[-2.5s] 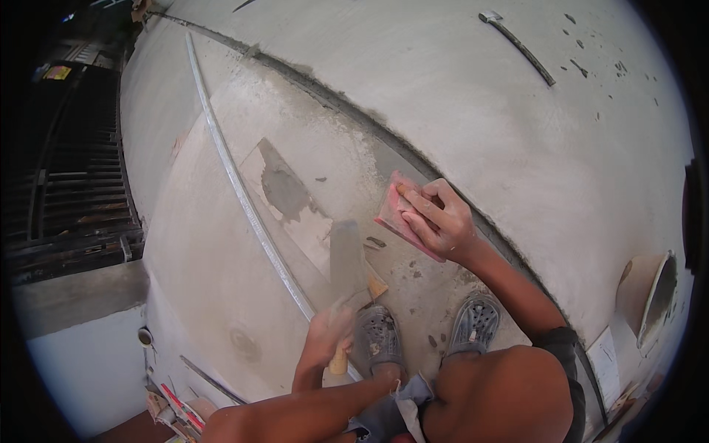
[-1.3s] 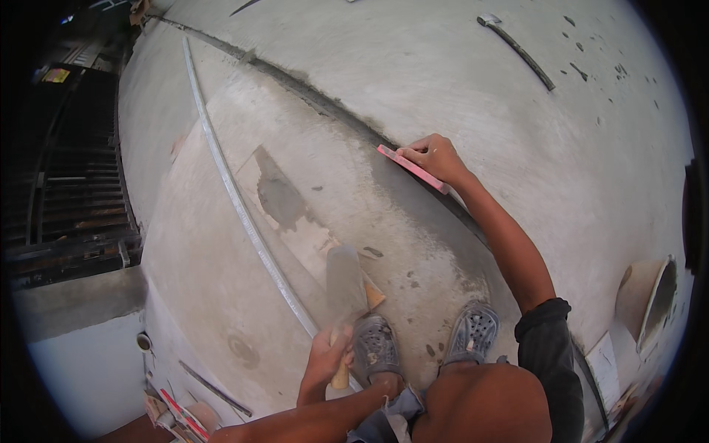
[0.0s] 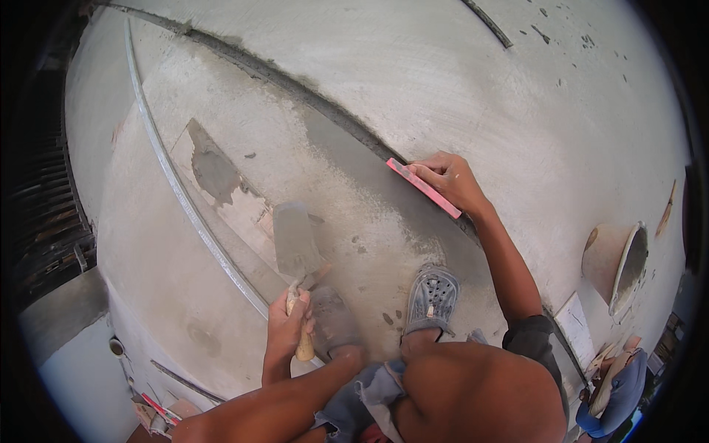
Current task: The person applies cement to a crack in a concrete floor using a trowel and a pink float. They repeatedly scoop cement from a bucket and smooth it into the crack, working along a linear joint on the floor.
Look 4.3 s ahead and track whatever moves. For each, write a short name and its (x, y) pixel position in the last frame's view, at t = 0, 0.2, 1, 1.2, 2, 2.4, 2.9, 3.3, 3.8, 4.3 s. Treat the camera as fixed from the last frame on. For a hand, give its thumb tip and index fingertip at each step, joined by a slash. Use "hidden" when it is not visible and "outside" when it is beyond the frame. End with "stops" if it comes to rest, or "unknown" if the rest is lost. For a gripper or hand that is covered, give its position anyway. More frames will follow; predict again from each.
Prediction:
pink float: (424, 188) (483, 249) (401, 147) (366, 131) (507, 256) (496, 252) (535, 214) (555, 218) (297, 159) (195, 92)
steel trowel with wooden handle: (299, 271) (300, 268) (277, 256) (261, 255) (251, 218) (216, 183) (203, 162) (240, 193) (236, 194) (243, 216)
plywood board with cement: (239, 208) (239, 208) (239, 208) (239, 208) (243, 206) (220, 179) (199, 143) (199, 137) stops
left hand: (306, 292)/(307, 298) (305, 290)/(306, 296) (298, 279)/(293, 287) (293, 275)/(281, 284) (300, 227)/(262, 232) (266, 192)/(231, 195) (228, 163)/(217, 172) (251, 208)/(252, 220) (248, 211)/(257, 221) (252, 233)/(263, 244)
right hand: (414, 170)/(413, 167) (474, 230)/(472, 225) (388, 127)/(386, 127) (356, 114)/(359, 116) (509, 237)/(503, 241) (504, 233)/(496, 237) (545, 203)/(534, 202) (531, 178)/(517, 174) (281, 135)/(283, 148) (178, 90)/(184, 89)

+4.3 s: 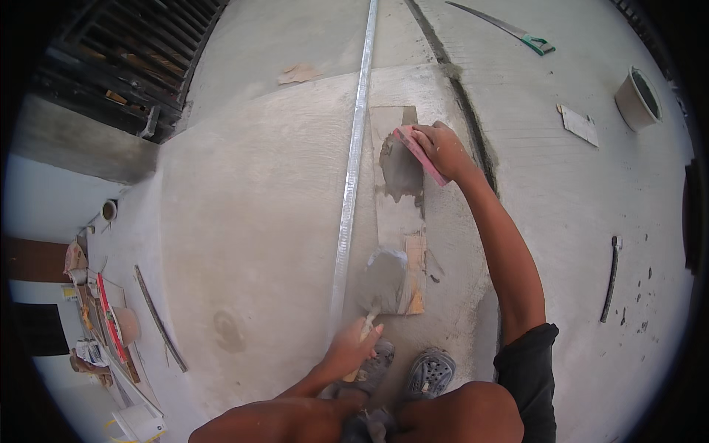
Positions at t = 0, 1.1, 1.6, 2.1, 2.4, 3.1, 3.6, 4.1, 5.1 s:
pink float: (422, 155) (462, 239) (448, 263) (452, 264) (465, 222) (456, 249) (464, 218) (460, 204) (473, 259)
steel trowel with wooden handle: (377, 303) (365, 304) (364, 298) (361, 298) (364, 298) (361, 297) (369, 296) stops
left hand: (379, 329)/(373, 335) (367, 322)/(369, 325) (365, 316)/(367, 318) (366, 317)/(368, 319) (368, 317)/(370, 318) (366, 315)/(368, 317) (372, 316)/(373, 319) stops
right hand: (413, 138)/(412, 136) (463, 226)/(477, 212) (454, 241)/(455, 233) (459, 242)/(462, 229) (465, 207)/(477, 194) (463, 228)/(464, 218) (459, 205)/(469, 194) (461, 193)/(465, 184) (470, 252)/(479, 237)

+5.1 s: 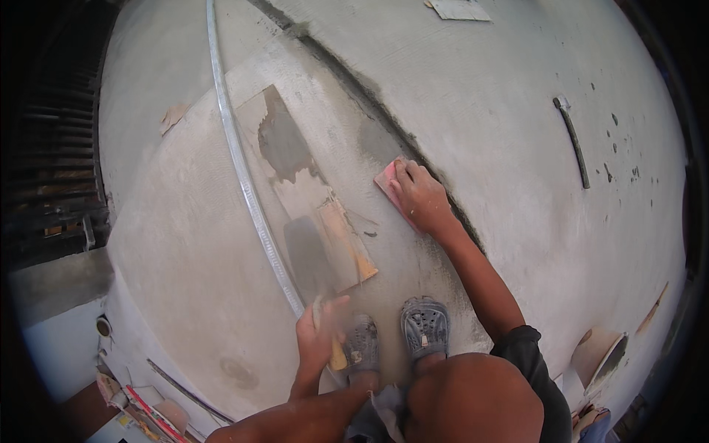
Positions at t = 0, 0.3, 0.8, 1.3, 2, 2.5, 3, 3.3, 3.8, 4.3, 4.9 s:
pink float: (401, 194) (398, 191) (402, 192) (324, 143) (294, 171) (422, 245) (402, 198) (396, 206) (409, 206) (411, 217) (402, 276)
steel trowel with wooden handle: (315, 285) (319, 290) (330, 285) (323, 272) (325, 273) (314, 286) (326, 282) (325, 282) (329, 281) (332, 279) (320, 281)
left hand: (325, 304)/(333, 306) (331, 307)/(337, 303) (339, 307)/(345, 307) (338, 293)/(340, 282) (335, 293)/(335, 279) (328, 305)/(333, 295) (337, 305)/(341, 298) (338, 303)/(341, 296) (340, 304)/(344, 301) (342, 306)/(347, 301) (334, 303)/(338, 298)
right hand: (394, 189)/(396, 170) (392, 187)/(397, 166) (392, 188)/(399, 169) (303, 127)/(305, 127) (265, 166)/(283, 169) (412, 225)/(412, 206) (391, 189)/(399, 169) (389, 190)/(393, 171) (402, 204)/(410, 181) (400, 213)/(406, 192) (391, 255)/(385, 237)

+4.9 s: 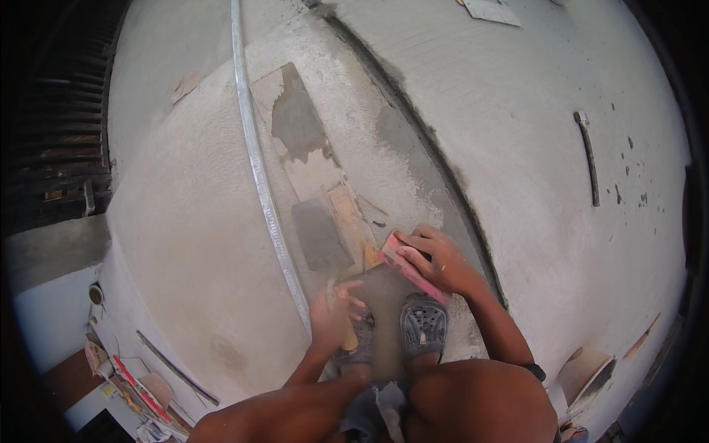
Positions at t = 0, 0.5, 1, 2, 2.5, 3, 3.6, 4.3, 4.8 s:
pink float: (414, 269) (319, 94) (341, 129) (442, 224) (452, 230) (444, 232) (419, 251) (441, 249) (434, 261)
steel trowel with wooden handle: (329, 264) (340, 253) (334, 250) (334, 268) (331, 269) (330, 267) (331, 267) (339, 266) (333, 267)
left hand: (341, 288)/(345, 283) (349, 274)/(353, 267) (342, 270)/(350, 261) (342, 293)/(347, 284) stops
right hand: (406, 246)/(402, 227) (295, 82)/(299, 80) (312, 121)/(332, 128) (437, 215)/(453, 196) (454, 215)/(464, 198) (442, 219)/(448, 201) (417, 233)/(421, 214) (436, 235)/(445, 215) (433, 239)/(440, 220)

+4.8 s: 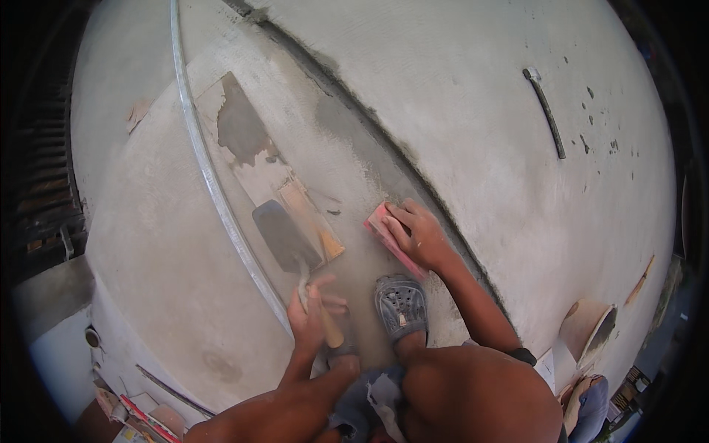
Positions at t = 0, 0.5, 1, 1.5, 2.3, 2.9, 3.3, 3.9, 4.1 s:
pink float: (395, 240) (384, 209) (357, 192) (322, 149) (322, 159) (322, 149) (247, 113) (254, 117) (294, 164)
steel trowel with wooden handle: (297, 265) (295, 265) (292, 267) (294, 268) (285, 273) (287, 259) (301, 250) (301, 254) (296, 254)
left hand: (311, 286)/(316, 277) (311, 288)/(317, 281) (308, 287)/(316, 283) (307, 289)/(314, 289) (301, 295)/(308, 287) (300, 280)/(308, 271) (313, 271)/(318, 259) (313, 273)/(315, 259) (306, 273)/(307, 259)
right hand: (390, 219)/(394, 199) (379, 193)/(382, 173) (347, 174)/(349, 156) (313, 128)/(320, 120) (310, 133)/(316, 125) (297, 131)/(295, 125) (221, 110)/(229, 111) (232, 107)/(238, 110) (271, 157)/(281, 159)

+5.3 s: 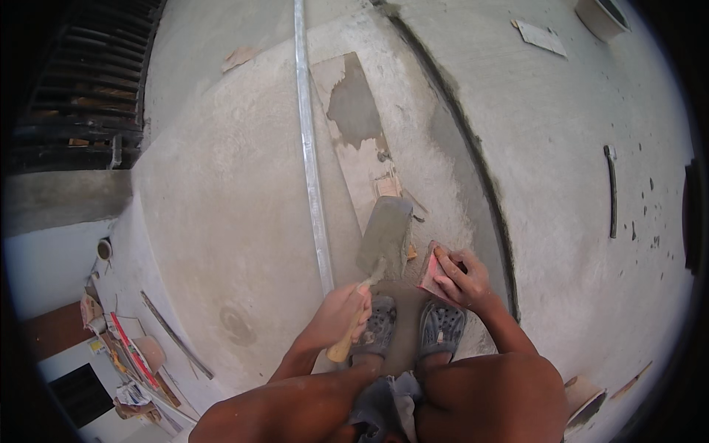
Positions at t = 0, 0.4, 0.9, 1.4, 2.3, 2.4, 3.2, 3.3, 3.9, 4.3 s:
pink float: (441, 276) (429, 272) (450, 250) (434, 276) (419, 144) (415, 152) (424, 160) (420, 159) (425, 133) (425, 139)
steel trowel with wooden handle: (377, 264) (389, 255) (387, 267) (390, 249) (362, 263) (362, 263) (361, 249) stops
left hand: (365, 286)/(366, 307) (371, 277)/(373, 300) (377, 284)/(378, 302) (390, 268)/(396, 281) (351, 288)/(364, 293) (350, 288)/(363, 294) (353, 273)/(366, 284) (353, 273)/(366, 284) (356, 274)/(367, 283) (360, 274)/(371, 278)
right hand: (434, 276)/(438, 247) (428, 270)/(431, 247) (433, 226)/(426, 220) (423, 259)/(413, 264) (417, 121)/(421, 116) (415, 126)/(417, 120) (424, 135)/(427, 124) (419, 133)/(422, 123) (417, 115)/(424, 108) (422, 123)/(428, 117)

